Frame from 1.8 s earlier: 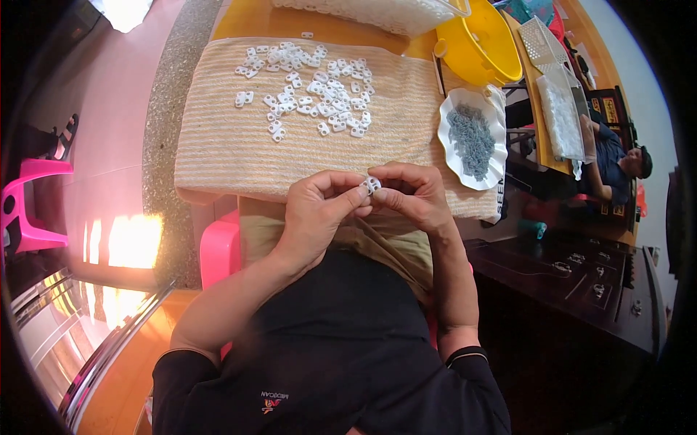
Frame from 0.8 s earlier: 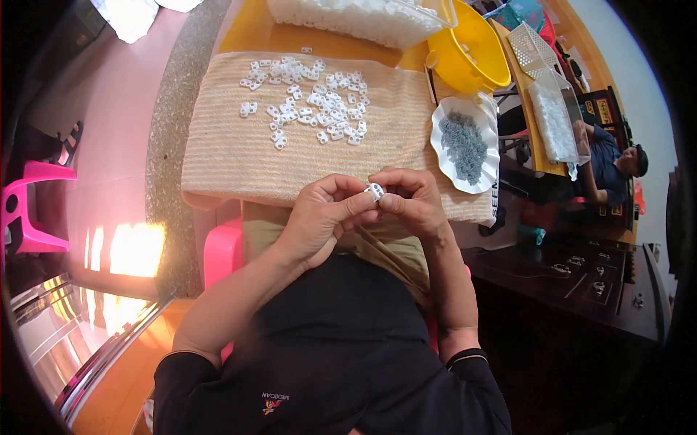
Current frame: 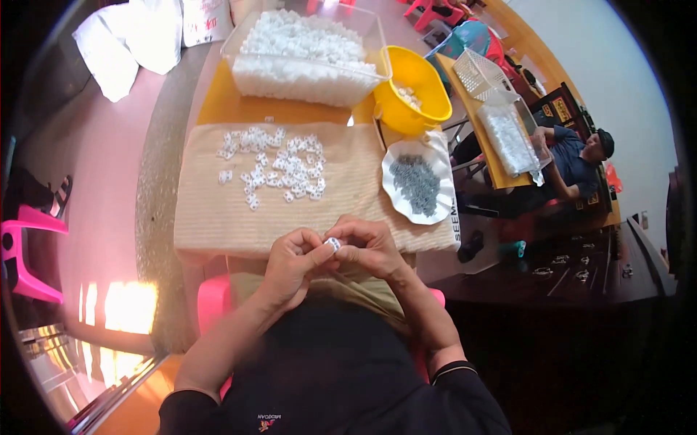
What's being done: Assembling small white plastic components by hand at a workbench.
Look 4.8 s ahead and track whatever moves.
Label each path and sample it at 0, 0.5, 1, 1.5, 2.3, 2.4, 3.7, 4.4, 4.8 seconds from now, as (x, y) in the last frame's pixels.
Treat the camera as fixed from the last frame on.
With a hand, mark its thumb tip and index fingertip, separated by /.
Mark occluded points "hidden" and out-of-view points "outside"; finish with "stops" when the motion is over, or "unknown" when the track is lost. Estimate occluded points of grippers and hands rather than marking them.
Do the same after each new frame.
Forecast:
white plastic assembly: (332, 245) (334, 244) (342, 225) (454, 139) hidden hidden hidden hidden hidden
left hand: (329, 247)/(323, 248) (330, 246)/(326, 247) (327, 237)/(325, 237) (331, 241)/(329, 240) (331, 240)/(332, 241) (331, 239)/(332, 240) (334, 240)/(334, 238) (335, 239)/(334, 239) (337, 235)/(336, 237)
right hand: (338, 252)/(328, 239) (336, 252)/(327, 239) (346, 236)/(341, 219) (445, 160)/(453, 142) (445, 95)/(456, 87) (442, 99)/(452, 91) (328, 185)/(328, 179) (287, 152)/(291, 145) (290, 158)/(292, 153)

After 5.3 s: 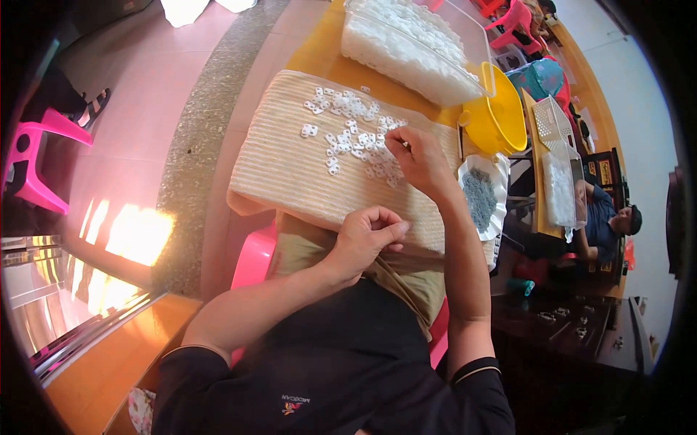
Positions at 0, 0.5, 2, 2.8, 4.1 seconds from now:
small white plastic piece: hidden hidden (392, 160) (397, 219) (400, 226)
left hand: (405, 225)/(403, 226) (403, 227)/(400, 225) (401, 224)/(399, 222) (393, 218)/(393, 216) (396, 230)/(397, 221)
right hand: (392, 144)/(393, 139) (379, 168)/(378, 162) (397, 160)/(396, 153) (404, 222)/(395, 212) (456, 209)/(466, 199)

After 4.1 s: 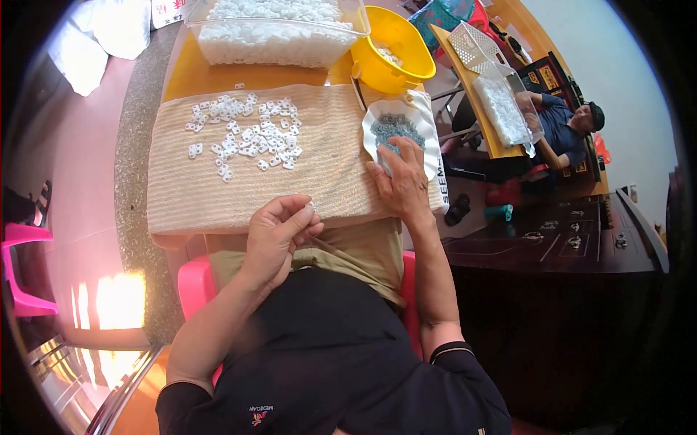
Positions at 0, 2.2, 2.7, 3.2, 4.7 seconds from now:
tiny grey ring: hidden hidden hidden (379, 169) (321, 211)
right hand: (376, 164)/(384, 149) (376, 172)/(389, 162) (378, 172)/(384, 164) (382, 173)/(383, 168) (326, 219)/(323, 213)

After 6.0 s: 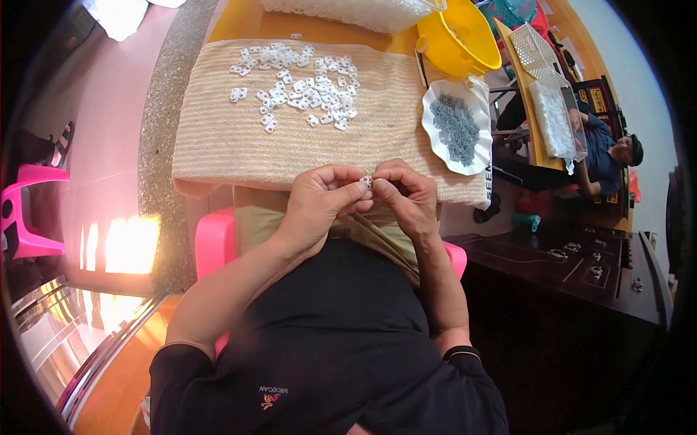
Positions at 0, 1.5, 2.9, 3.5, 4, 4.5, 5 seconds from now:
right hand: (376, 185)/(374, 180) (375, 185)/(371, 187) (404, 134)/(406, 125) (395, 126)/(394, 122) (406, 107)/(404, 102) (362, 106)/(362, 96) (353, 109)/(357, 100)

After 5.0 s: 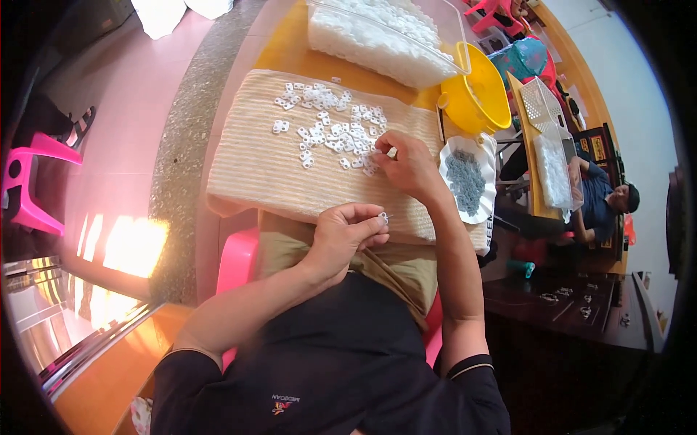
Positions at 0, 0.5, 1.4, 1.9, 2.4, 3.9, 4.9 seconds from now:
small white plastic piece: hidden (389, 157) (392, 175) (400, 186) (397, 193) (387, 208) (385, 214)
right hand: (379, 156)/(383, 148) (396, 161)/(393, 153) (398, 181)/(394, 168) (402, 194)/(400, 183) (399, 203)/(395, 185) (392, 218)/(384, 198) (390, 222)/(381, 204)

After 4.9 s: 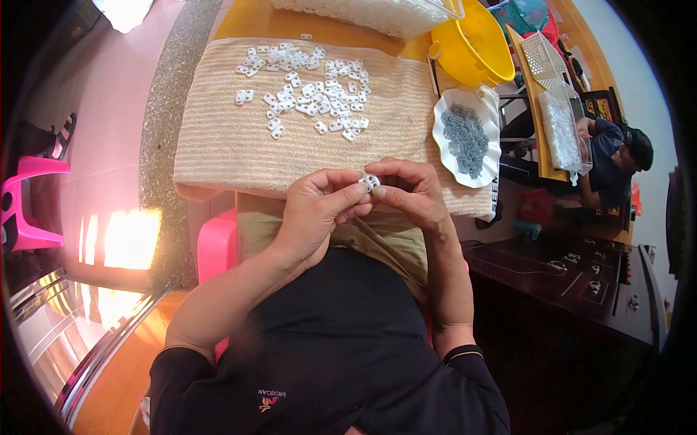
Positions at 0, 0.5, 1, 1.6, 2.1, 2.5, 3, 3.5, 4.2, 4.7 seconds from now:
small white plastic piece: (366, 184) (370, 184) (373, 186) (371, 192) (371, 192) (426, 139) hidden hidden hidden hidden
small white plastic piece: (372, 182) (374, 183) (376, 185) (372, 191) (372, 191) (426, 139) hidden hidden hidden hidden
small white plastic piece: hidden hidden hidden hidden hidden hidden hidden hidden (357, 123) (366, 145)
left hand: (360, 185)/(360, 179) (363, 185)/(361, 179) (366, 188)/(364, 181) (367, 195)/(359, 193) (367, 190)/(359, 190) (365, 184)/(367, 189) (368, 194)/(369, 196) (374, 191)/(376, 192) (370, 191)/(372, 191) (354, 173)/(361, 174)
right hand: (379, 191)/(367, 171) (382, 193)/(369, 172) (381, 196)/(369, 175) (378, 204)/(365, 182) (374, 206)/(361, 180) (427, 151)/(427, 135) (509, 59)/(515, 56) (379, 124)/(378, 112) (365, 111)/(364, 111) (375, 148)/(379, 143)

